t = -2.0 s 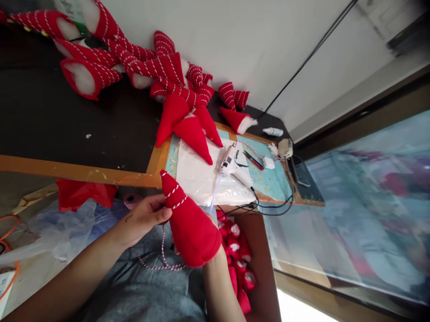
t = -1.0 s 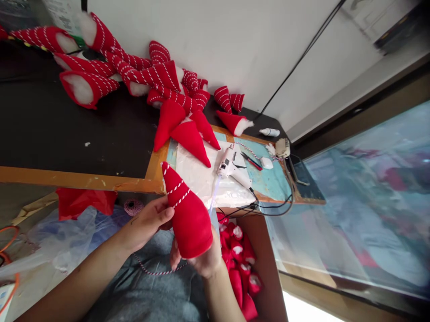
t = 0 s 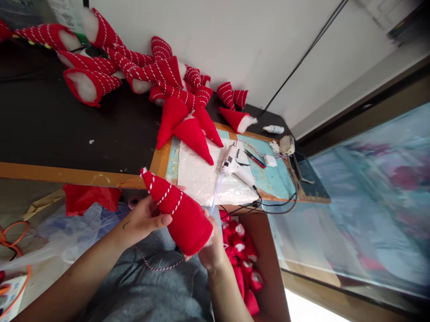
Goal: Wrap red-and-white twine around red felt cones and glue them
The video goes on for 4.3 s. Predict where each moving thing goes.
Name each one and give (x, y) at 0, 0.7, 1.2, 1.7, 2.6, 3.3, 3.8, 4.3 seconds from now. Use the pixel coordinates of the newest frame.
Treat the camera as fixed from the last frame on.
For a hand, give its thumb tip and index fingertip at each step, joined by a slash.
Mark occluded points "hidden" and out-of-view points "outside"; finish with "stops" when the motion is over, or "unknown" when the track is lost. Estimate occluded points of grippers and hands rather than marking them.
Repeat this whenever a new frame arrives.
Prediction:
red felt cone with twine stripes: (181, 216) (178, 215) (175, 207) (176, 205) (176, 204) (181, 200) (182, 199) (184, 201)
left hand: (172, 214)/(179, 199) (167, 216)/(181, 198) (168, 208)/(175, 194) (172, 209)/(177, 202) (175, 211)/(179, 202) (180, 212)/(180, 201) (178, 210)/(178, 200) unknown
right hand: (206, 206)/(172, 215) (199, 218)/(186, 203) (166, 245)/(196, 201) (202, 223)/(195, 196) (174, 238)/(197, 199) (181, 234)/(200, 196) (212, 213)/(199, 196) (206, 209)/(193, 198)

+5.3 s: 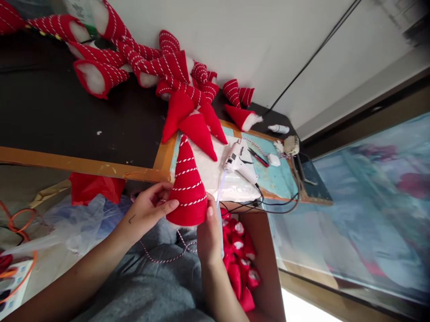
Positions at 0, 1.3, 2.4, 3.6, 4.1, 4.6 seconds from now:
red felt cone with twine stripes: (187, 188) (199, 198) (195, 208) hidden (174, 158) (173, 157)
red-and-white twine: (168, 259) (166, 261) (161, 259) hidden (161, 224) (160, 221)
red-and-black thread snips: (259, 157) (259, 157) (259, 157) (259, 157) (255, 156) (272, 156)
right hand: (205, 206)/(199, 192) (201, 210)/(191, 196) (184, 224)/(193, 199) (242, 205)/(234, 206) (258, 162)/(258, 160) (268, 166)/(262, 163)

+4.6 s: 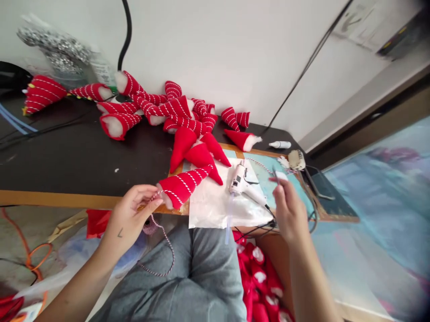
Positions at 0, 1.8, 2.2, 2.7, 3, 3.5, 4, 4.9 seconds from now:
red-and-white twine: (172, 255) (145, 253) (148, 260) (136, 218) (116, 195) (118, 211) (204, 292) (188, 277)
red-and-black thread snips: (276, 177) (152, 204) (151, 201) (197, 223) (272, 181) (270, 183) (283, 192) (283, 192)
left hand: (163, 196)/(157, 191) (147, 198)/(148, 200) (149, 197)/(148, 200) (122, 168)/(122, 166) (127, 155)/(125, 158) (127, 158)/(118, 166) outside (176, 192)/(179, 194)
right hand: (274, 188)/(267, 184) (152, 203)/(144, 217) (152, 202)/(147, 218) (198, 225)/(193, 215) (273, 184)/(273, 180) (273, 186)/(276, 180) (279, 186)/(278, 173) (183, 207)/(178, 198)

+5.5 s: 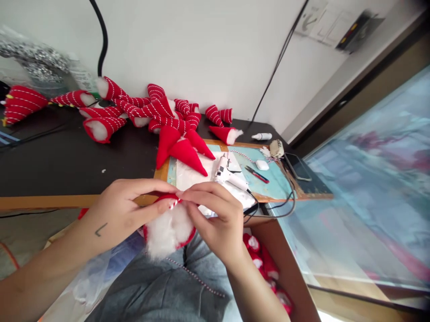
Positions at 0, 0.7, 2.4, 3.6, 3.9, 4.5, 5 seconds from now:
red felt cone with twine stripes: (169, 222) (178, 238) (186, 190) stops
white hot glue gun: (228, 174) (228, 174) hidden (205, 232) (202, 231) (201, 232) (199, 228)

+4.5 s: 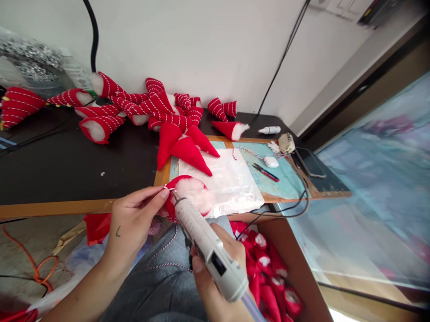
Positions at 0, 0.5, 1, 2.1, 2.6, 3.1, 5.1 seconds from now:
red felt cone with twine stripes: (187, 195) (187, 196) (188, 196) (176, 179) (163, 184) (159, 183) (157, 185)
white hot glue gun: (207, 246) (205, 241) (203, 243) (251, 242) (231, 237) (194, 227) (198, 231)
left hand: (167, 191)/(165, 187) (169, 191)/(167, 188) (169, 191)/(167, 188) (153, 171)/(149, 166) (152, 199)/(156, 199) (152, 204)/(144, 200) (150, 205)/(144, 207)
right hand: (194, 251)/(192, 260) (193, 247)/(192, 258) (193, 251)/(194, 265) (229, 248)/(215, 240) (223, 247)/(211, 247) (183, 238)/(179, 245) (187, 242)/(178, 245)

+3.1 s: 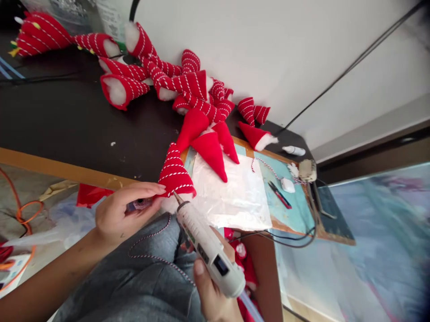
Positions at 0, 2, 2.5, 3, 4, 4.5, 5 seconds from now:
red felt cone with twine stripes: (175, 177) (172, 179) (168, 182) hidden (163, 155) (158, 117) (152, 77)
white hot glue gun: (208, 246) (207, 248) (238, 200) (253, 178) (255, 183) stops
left hand: (162, 198)/(156, 194) (159, 198)/(154, 201) (120, 166)/(130, 170) unknown

